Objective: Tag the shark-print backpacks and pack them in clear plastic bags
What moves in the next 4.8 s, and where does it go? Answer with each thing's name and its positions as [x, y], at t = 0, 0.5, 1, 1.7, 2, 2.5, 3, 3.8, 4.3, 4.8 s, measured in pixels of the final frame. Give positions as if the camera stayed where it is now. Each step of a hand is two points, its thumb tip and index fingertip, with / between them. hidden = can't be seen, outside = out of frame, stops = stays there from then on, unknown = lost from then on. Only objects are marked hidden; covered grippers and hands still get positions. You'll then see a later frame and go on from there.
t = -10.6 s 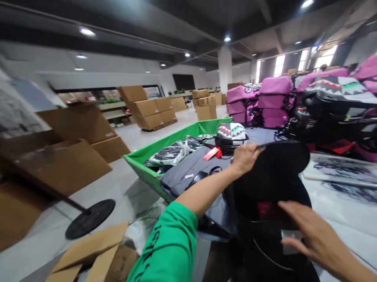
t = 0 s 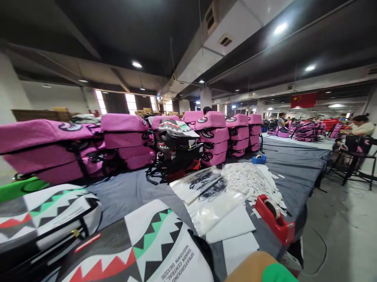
shark-print backpack: hidden hidden outside outside outside [148, 278] [139, 263] [153, 261] [151, 253] [136, 275]

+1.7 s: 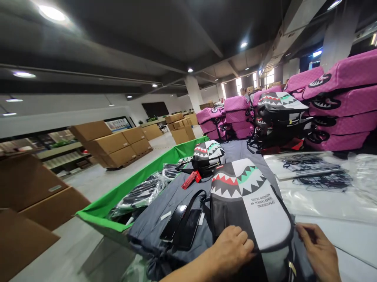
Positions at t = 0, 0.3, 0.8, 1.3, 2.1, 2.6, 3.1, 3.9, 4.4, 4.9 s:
shark-print backpack: [252, 215] [250, 216] [245, 204] [240, 193] [248, 199] [247, 193] [239, 198] stops
small clear plastic wrap: hidden hidden hidden hidden hidden hidden hidden outside outside [258, 255]
left hand: [256, 257]/[244, 249] [259, 250]/[250, 252] [284, 248]/[281, 258] [266, 217]/[266, 227] [296, 238]/[289, 240] [275, 228]/[276, 233] [252, 239]/[249, 245] outside outside [242, 238]/[239, 249]
right hand: [297, 224]/[297, 227] [277, 184]/[278, 187] outside [274, 227]/[276, 229] unknown

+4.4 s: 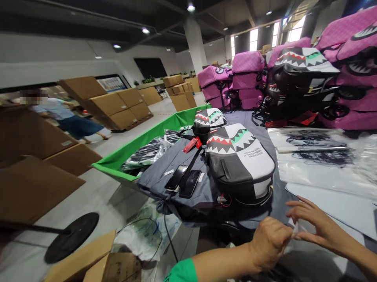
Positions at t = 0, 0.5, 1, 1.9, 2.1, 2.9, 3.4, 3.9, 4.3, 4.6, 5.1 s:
small clear plastic wrap: [294, 232] [247, 208] [236, 206] [264, 198] [267, 198] [261, 206] [248, 186] [249, 171] [245, 177] [248, 194] [253, 202]
left hand: [292, 238]/[289, 243] [235, 195]/[231, 202] [261, 211]/[257, 207] [256, 204]/[258, 200] [257, 206]/[258, 202] [255, 210]/[251, 208] [228, 194]/[229, 180] [235, 170]/[231, 167] [223, 169]/[223, 174] [234, 194]/[230, 197] [238, 204]/[237, 209]
right hand: [295, 237]/[293, 223] [255, 201]/[258, 203] [254, 200]/[257, 203] [270, 182]/[277, 182] [279, 192]/[276, 188] [275, 193]/[271, 200] [259, 189]/[263, 174] [265, 166]/[261, 165] [261, 178]/[256, 179] [268, 186]/[260, 192] [267, 196]/[261, 198]

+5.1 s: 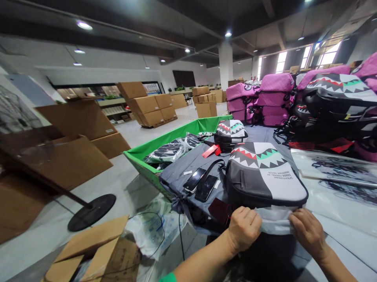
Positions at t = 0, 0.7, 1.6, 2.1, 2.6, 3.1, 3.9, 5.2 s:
small clear plastic wrap: [276, 222] [269, 227] [277, 229] [274, 232] [272, 235] [265, 238] [283, 234] [286, 232]
left hand: [260, 220]/[256, 225] [257, 229]/[255, 220] [254, 235]/[257, 236] [259, 231]/[257, 230] [256, 243]/[255, 242] [246, 250]/[243, 253] [275, 242]/[265, 245] [283, 243]/[281, 227]
right hand: [292, 219]/[284, 220] [286, 218]/[286, 226] [286, 220]/[286, 227] [285, 218]/[287, 227] [291, 230]/[284, 234] [289, 239]/[283, 233] [293, 223]/[293, 231] [287, 233]/[284, 227]

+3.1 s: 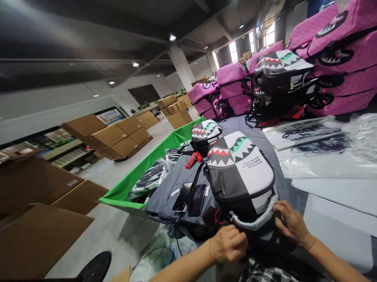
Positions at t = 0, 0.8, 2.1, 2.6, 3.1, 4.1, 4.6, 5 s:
shark-print backpack: [242, 176] [240, 173] [245, 168] [236, 171] [235, 171] [241, 172] [241, 173] [242, 170]
small clear plastic wrap: [259, 222] [273, 210] [276, 206] [277, 204] [277, 203] [276, 206] stops
left hand: [247, 241]/[246, 244] [268, 220]/[263, 226] [274, 218]/[270, 204] [271, 220]/[270, 213] [269, 216]/[269, 218] [274, 223]/[268, 222] [279, 215]/[278, 223] [279, 216]/[279, 221]
right hand: [278, 213]/[272, 210] [275, 197]/[279, 203] [277, 207]/[272, 203] outside outside [277, 216]/[276, 223] [273, 216]/[272, 219] [278, 216]/[275, 221]

